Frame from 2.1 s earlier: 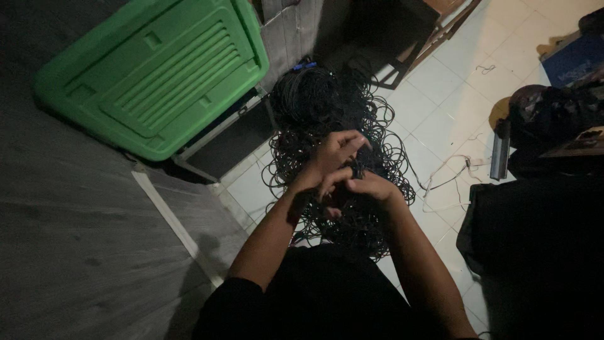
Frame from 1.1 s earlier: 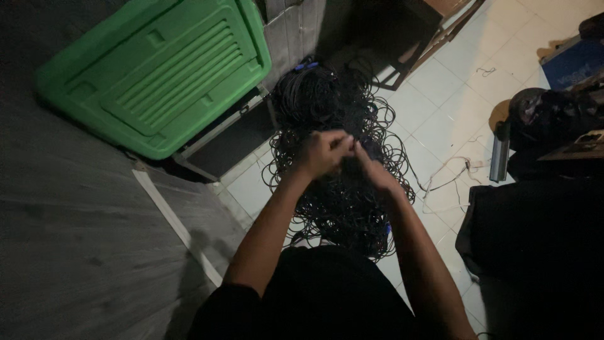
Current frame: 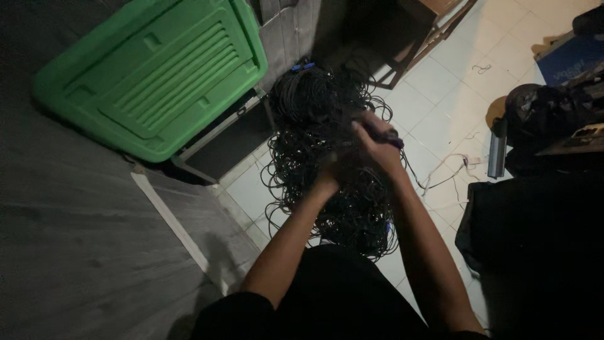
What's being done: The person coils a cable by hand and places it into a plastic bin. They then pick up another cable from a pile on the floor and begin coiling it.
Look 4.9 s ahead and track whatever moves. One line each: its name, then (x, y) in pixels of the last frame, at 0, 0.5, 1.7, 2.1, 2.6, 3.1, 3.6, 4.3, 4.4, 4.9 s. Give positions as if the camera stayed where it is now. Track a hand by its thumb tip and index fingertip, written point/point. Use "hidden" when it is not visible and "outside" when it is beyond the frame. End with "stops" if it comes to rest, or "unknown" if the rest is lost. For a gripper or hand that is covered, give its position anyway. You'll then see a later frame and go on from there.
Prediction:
black cable: (381, 138) (349, 177) (409, 144) (352, 189) (373, 182) (405, 140) (377, 151) (387, 133) (390, 122) (387, 128)
left hand: (359, 162)/(356, 161) (347, 140)/(345, 149) (356, 149)/(357, 156) (343, 131)/(346, 141) (360, 148)/(361, 159) (355, 166)/(355, 163) (350, 130)/(348, 124) (355, 123)/(358, 130) (357, 128)/(357, 131) (358, 134)/(351, 147)
right hand: (355, 128)/(353, 122) (351, 158)/(332, 176) (382, 128)/(385, 136) (350, 172)/(324, 200) (389, 166)/(348, 177) (425, 116)/(409, 109) (359, 135)/(354, 141) (423, 101)/(375, 111) (426, 88)/(383, 94) (370, 107)/(367, 123)

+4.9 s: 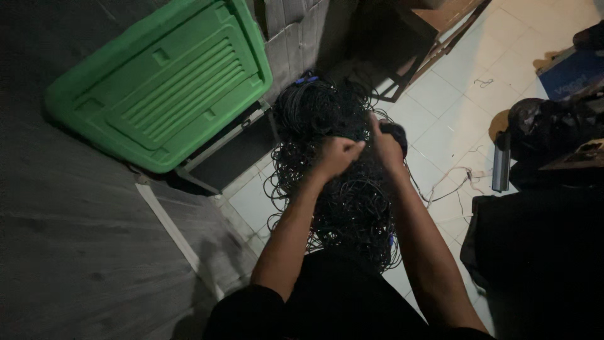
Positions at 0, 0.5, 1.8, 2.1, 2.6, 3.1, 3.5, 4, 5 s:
black cable: (393, 138) (355, 168) (400, 144) (357, 177) (374, 177) (398, 142) (395, 149) (350, 180) (415, 131)
left hand: (363, 143)/(356, 156) (354, 113)/(343, 131) (365, 143)/(354, 155) (365, 139)/(358, 149) (355, 139)/(350, 155) (353, 156)/(353, 159) (360, 147)/(349, 156) (356, 131)/(346, 147) (361, 161)/(356, 166)
right hand: (376, 117)/(372, 132) (370, 139)/(334, 176) (376, 126)/(376, 135) (363, 151)/(342, 162) (397, 153)/(347, 167) (418, 114)/(391, 101) (375, 135)/(392, 115) (358, 157)/(350, 162) (412, 106)/(408, 89)

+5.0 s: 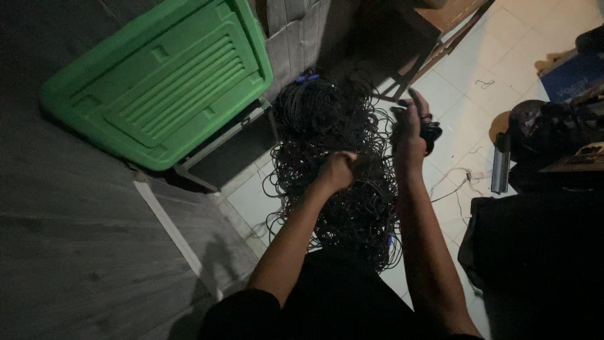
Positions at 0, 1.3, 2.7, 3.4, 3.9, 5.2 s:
black cable: (415, 132) (380, 169) (353, 191) (417, 125) (390, 149) (431, 115)
left hand: (361, 162)/(356, 167) (362, 145)/(362, 156) (357, 136)/(351, 155) (354, 141)/(349, 154) (356, 143)/(353, 153) (347, 150)/(349, 164)
right hand: (413, 109)/(408, 91) (407, 144)/(360, 150) (365, 162)/(345, 172) (472, 102)/(401, 89) (362, 138)/(364, 150) (443, 93)/(416, 92)

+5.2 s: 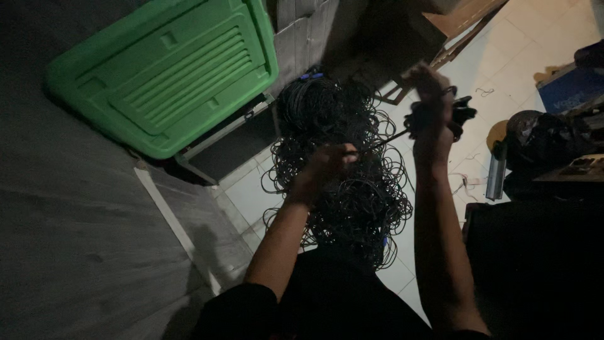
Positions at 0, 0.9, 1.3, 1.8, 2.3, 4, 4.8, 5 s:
black cable: (436, 117) (375, 183) (361, 202) (400, 140) (405, 135) (396, 146) (361, 199) (363, 202)
left hand: (351, 148)/(352, 162) (311, 97)/(307, 115) (341, 116)/(333, 133) (375, 151)/(383, 138) (363, 149)/(355, 162) (345, 173)/(340, 169) (325, 133)/(321, 127) (340, 141)/(337, 137)
right hand: (450, 95)/(422, 94) (362, 162)/(367, 164) (379, 172)/(359, 178) (446, 113)/(366, 122) (375, 124)/(375, 138) (375, 157)/(376, 138) (369, 173)/(363, 181) (381, 169)/(352, 181)

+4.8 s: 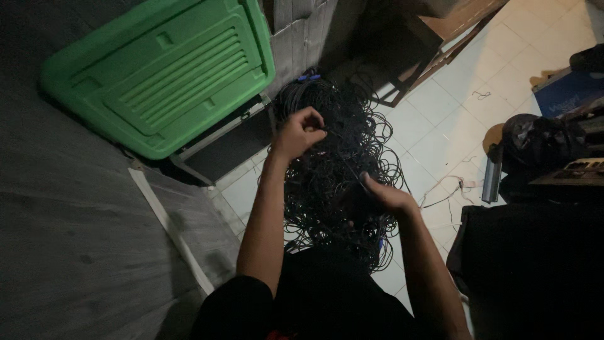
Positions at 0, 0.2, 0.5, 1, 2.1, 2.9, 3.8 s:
black cable: (361, 200) (363, 204) (385, 181) (389, 149) (359, 206) (406, 135) (354, 188)
left hand: (325, 134)/(321, 128) (340, 143)/(337, 138) (366, 165)/(366, 162) (380, 172)/(384, 164) (353, 136)/(341, 150) (360, 157)/(359, 165) (352, 126)/(343, 144)
right hand: (368, 175)/(363, 183) (380, 170)/(352, 183) (422, 155)/(361, 187) (406, 135)/(366, 128) (374, 176)/(345, 192) (452, 122)/(391, 102) (369, 164)/(353, 172)

